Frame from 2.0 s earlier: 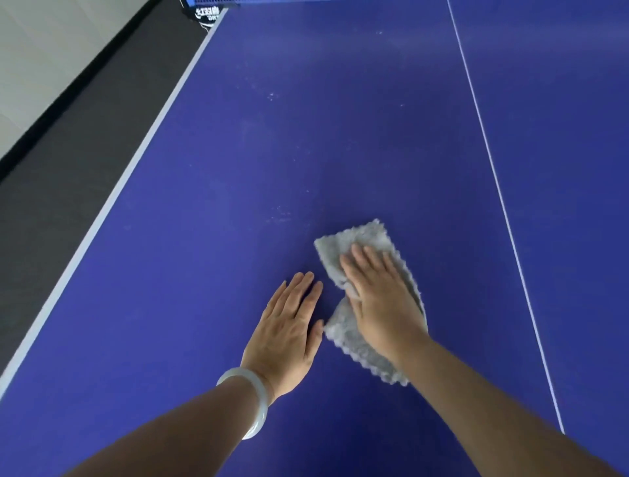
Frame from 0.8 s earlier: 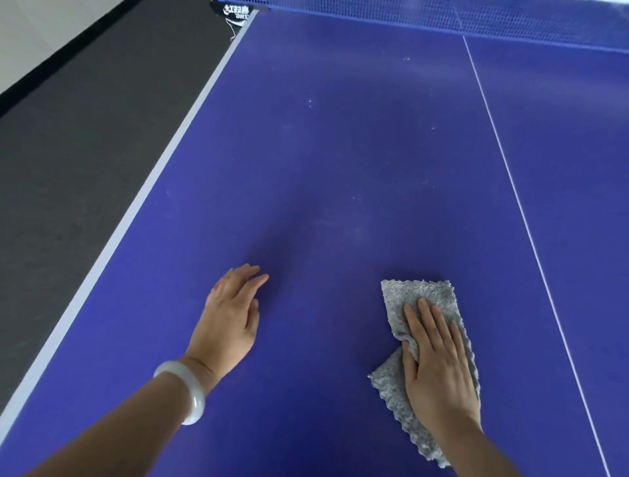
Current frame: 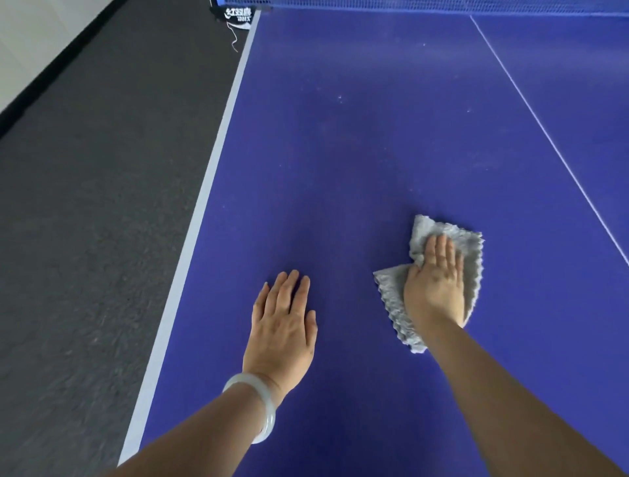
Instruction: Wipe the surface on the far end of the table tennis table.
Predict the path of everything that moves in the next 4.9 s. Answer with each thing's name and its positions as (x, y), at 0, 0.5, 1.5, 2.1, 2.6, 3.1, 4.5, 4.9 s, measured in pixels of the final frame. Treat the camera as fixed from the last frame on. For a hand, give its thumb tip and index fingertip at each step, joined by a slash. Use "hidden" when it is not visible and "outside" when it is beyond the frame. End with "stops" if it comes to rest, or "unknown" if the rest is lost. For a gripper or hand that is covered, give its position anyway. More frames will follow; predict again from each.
gray cleaning cloth: (432, 278) (422, 237) (326, 315) (353, 307) (282, 342) (293, 289) (239, 297) (236, 206)
left hand: (308, 310)/(300, 282) (306, 309)/(301, 284) (244, 308)/(260, 284) (259, 264)/(277, 239) (248, 254)/(276, 238) (245, 257)/(276, 237) (257, 181)/(283, 182) (256, 174)/(282, 174)
right hand: (421, 262)/(441, 236) (411, 219)/(426, 199) (313, 296)/(326, 264) (348, 280)/(377, 260) (282, 315)/(317, 293) (284, 265)/(315, 244) (253, 284)/(290, 295) (243, 190)/(276, 184)

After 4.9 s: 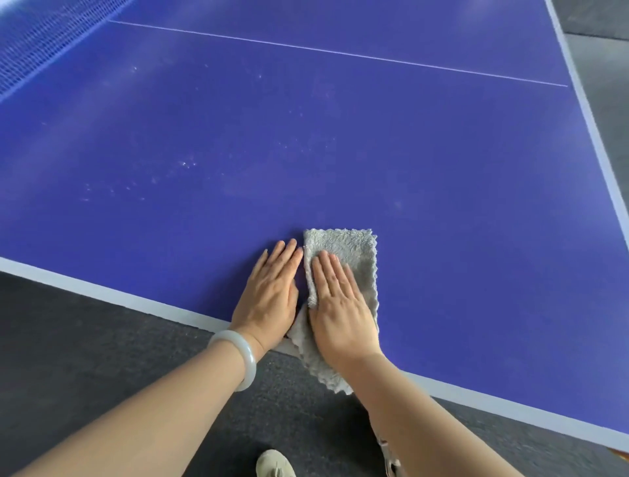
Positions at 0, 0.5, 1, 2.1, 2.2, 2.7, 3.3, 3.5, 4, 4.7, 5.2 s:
gray cleaning cloth: (337, 305) (365, 283) (409, 281) (355, 184) (281, 195) (365, 209) (376, 280) (263, 283) (398, 264) (238, 227) (298, 197)
left hand: (287, 278)/(296, 247) (243, 246)/(245, 221) (238, 247)/(246, 222) (238, 245)/(235, 219) (240, 247)/(235, 219) (234, 246)/(232, 221) (186, 249)/(180, 228) (177, 247)/(179, 228) (177, 246)/(181, 228) (254, 206)/(249, 175) (335, 205)/(356, 170)
right hand: (321, 291)/(323, 251) (357, 270)/(355, 235) (423, 275)/(409, 245) (348, 178)/(356, 157) (274, 188)/(272, 161) (355, 208)/(361, 186) (368, 280)/(371, 248) (254, 281)/(251, 240) (391, 259)/(397, 231) (362, 163)/(380, 144) (400, 145)/(418, 135)

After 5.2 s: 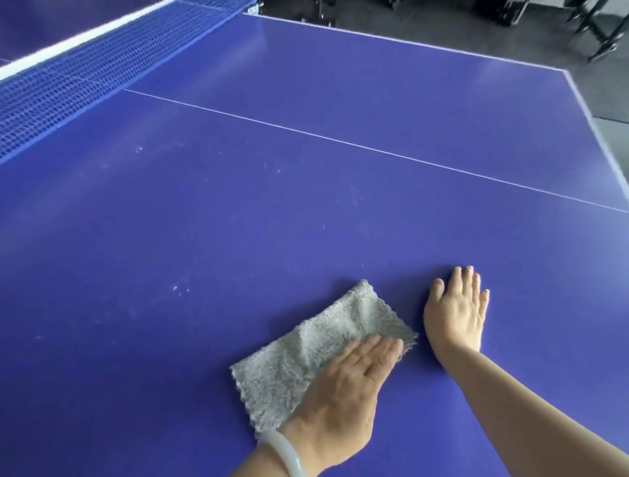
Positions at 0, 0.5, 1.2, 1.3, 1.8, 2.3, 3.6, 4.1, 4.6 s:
gray cleaning cloth: (316, 362) (359, 329) (355, 274) (357, 272) (357, 269) (363, 205) (322, 211) (316, 185) (280, 182)
left hand: (366, 381)/(396, 335) (373, 307)/(388, 279) (371, 274)/(388, 251) (373, 270)/(385, 245) (366, 262)/(381, 243) (370, 190)/(373, 175) (328, 204)/(339, 188) (322, 179)/(325, 164) (286, 175)/(288, 158)
right hand: (444, 283)/(464, 268) (444, 285)/(466, 268) (445, 283)/(465, 264) (442, 283)/(465, 265) (460, 232)/(485, 225) (450, 235)/(483, 228) (372, 202)/(407, 196) stops

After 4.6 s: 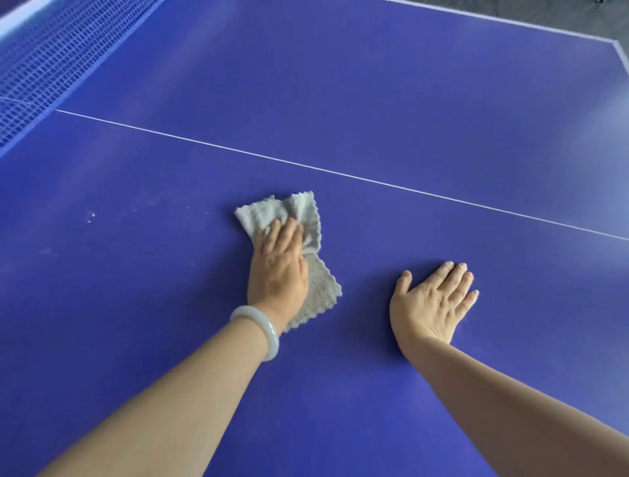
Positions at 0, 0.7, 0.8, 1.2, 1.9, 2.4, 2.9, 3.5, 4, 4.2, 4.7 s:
gray cleaning cloth: (291, 258) (345, 450) (336, 458) (336, 455) outside outside outside outside outside outside outside
left hand: (298, 250)/(298, 220) (342, 451)/(358, 401) (337, 461)/(351, 411) (340, 456)/(349, 403) outside outside outside outside outside outside outside
right hand: (412, 275)/(457, 265) (412, 274)/(455, 265) (410, 274)/(453, 265) (386, 467)/(412, 420) outside/(407, 452) outside/(407, 452) outside/(406, 456) outside outside outside outside

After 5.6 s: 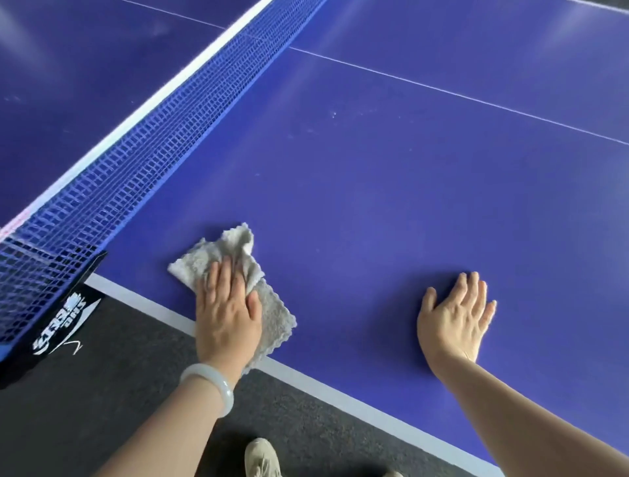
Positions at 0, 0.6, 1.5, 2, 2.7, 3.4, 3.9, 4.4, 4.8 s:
gray cleaning cloth: (234, 297) (317, 246) (366, 228) (368, 228) (355, 155) (379, 154) (383, 155) (420, 151) (345, 111)
left hand: (250, 294)/(236, 267) (326, 245)/(324, 222) (380, 228)/(379, 207) (377, 224)/(381, 205) (368, 148)/(361, 138) (390, 150)/(386, 138) (393, 150)/(392, 137) (433, 149)/(439, 133) (357, 107)/(351, 98)
right hand: (436, 293)/(470, 278) (437, 290)/(470, 274) (435, 299)/(463, 280) (489, 190)/(507, 178) (478, 189)/(505, 180) (473, 187)/(505, 177) (481, 159)/(499, 143) (459, 132)/(483, 127) (457, 133)/(483, 126)

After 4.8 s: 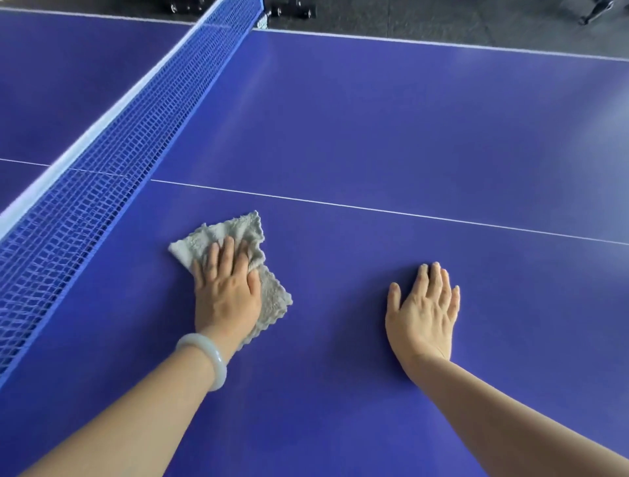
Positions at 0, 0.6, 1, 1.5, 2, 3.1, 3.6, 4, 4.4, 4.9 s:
gray cleaning cloth: (234, 277) (216, 290) (269, 387) (280, 383) (139, 328) (239, 445) outside outside outside outside
left hand: (250, 270)/(242, 249) (230, 280)/(221, 255) (289, 386)/(275, 343) (294, 384)/(297, 340) (153, 314)/(145, 292) (240, 451)/(246, 401) outside outside/(128, 446) outside/(132, 440) outside
right hand: (399, 285)/(431, 264) (400, 286)/(430, 266) (397, 293)/(425, 273) (317, 287)/(324, 265) (308, 288)/(323, 263) (308, 289)/(323, 264) (306, 292)/(323, 265) (298, 297)/(323, 266) (216, 475)/(238, 416) outside/(228, 443)

